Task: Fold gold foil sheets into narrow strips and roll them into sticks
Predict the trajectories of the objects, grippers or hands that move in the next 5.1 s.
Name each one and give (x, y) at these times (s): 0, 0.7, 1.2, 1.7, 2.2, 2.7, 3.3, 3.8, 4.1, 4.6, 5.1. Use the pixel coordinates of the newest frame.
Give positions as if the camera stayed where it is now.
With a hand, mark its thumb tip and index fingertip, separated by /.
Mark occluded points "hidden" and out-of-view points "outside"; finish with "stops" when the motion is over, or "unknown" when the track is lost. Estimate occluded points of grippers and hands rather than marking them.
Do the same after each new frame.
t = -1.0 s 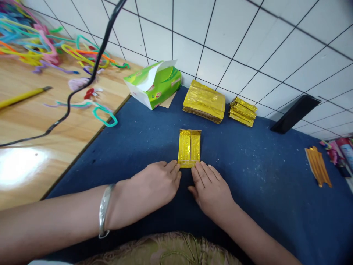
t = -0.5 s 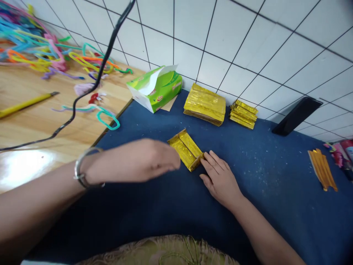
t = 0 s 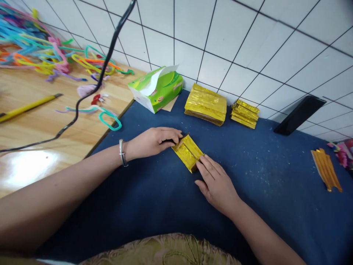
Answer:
folded gold foil sheet: (188, 152) (191, 155) (193, 156) (199, 155) stops
left hand: (175, 144)/(179, 144) (172, 151)/(187, 153) (178, 155)/(189, 154) (181, 158)/(189, 160) (180, 162)/(189, 159) (180, 157)/(187, 158) (184, 159)/(187, 158) (184, 154)/(186, 156) (184, 153)/(184, 156) (184, 153)/(189, 155) (180, 154)/(196, 162)
right hand: (198, 181)/(197, 163) (203, 175)/(199, 164) (206, 176)/(202, 165) (213, 170)/(206, 165) (213, 169)/(208, 164) (212, 168)/(208, 167) (214, 165)/(210, 166) (213, 164)/(212, 166) (213, 163)/(212, 166) (214, 163)/(213, 162) (212, 165)/(200, 163)

